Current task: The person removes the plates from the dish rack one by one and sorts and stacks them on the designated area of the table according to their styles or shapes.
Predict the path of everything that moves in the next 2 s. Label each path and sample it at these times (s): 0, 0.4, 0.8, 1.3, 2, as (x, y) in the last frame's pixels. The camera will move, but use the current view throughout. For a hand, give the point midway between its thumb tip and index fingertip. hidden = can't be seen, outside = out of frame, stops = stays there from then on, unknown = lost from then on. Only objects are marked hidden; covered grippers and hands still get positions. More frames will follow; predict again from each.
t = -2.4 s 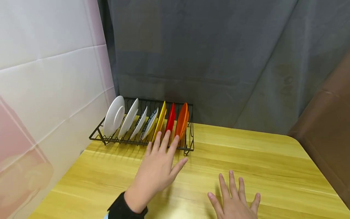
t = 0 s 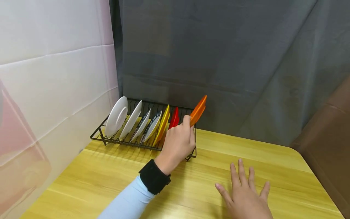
orange plate: (197, 113) (199, 118) (199, 122) (215, 139) (226, 149)
left hand: (196, 126) (192, 133) (192, 136) (205, 155) (210, 153)
right hand: (227, 173) (247, 153) (254, 145) (251, 142) (257, 141)

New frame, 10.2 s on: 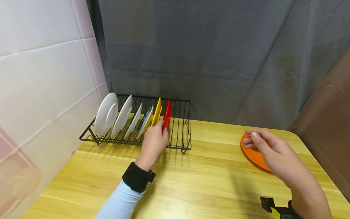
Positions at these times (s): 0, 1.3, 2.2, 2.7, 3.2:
red plate: (167, 116) (167, 116) (171, 107) (179, 103) (188, 107)
left hand: (171, 126) (169, 126) (171, 120) (176, 121) (180, 123)

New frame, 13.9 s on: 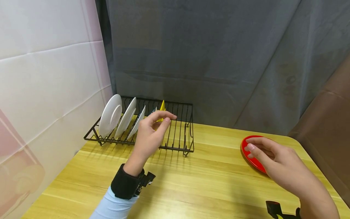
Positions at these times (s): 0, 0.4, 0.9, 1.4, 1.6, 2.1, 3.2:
yellow plate: (162, 106) (162, 106) (160, 117) (160, 117) (159, 116) (158, 116) hidden
left hand: (175, 118) (168, 113) (163, 121) (161, 126) stops

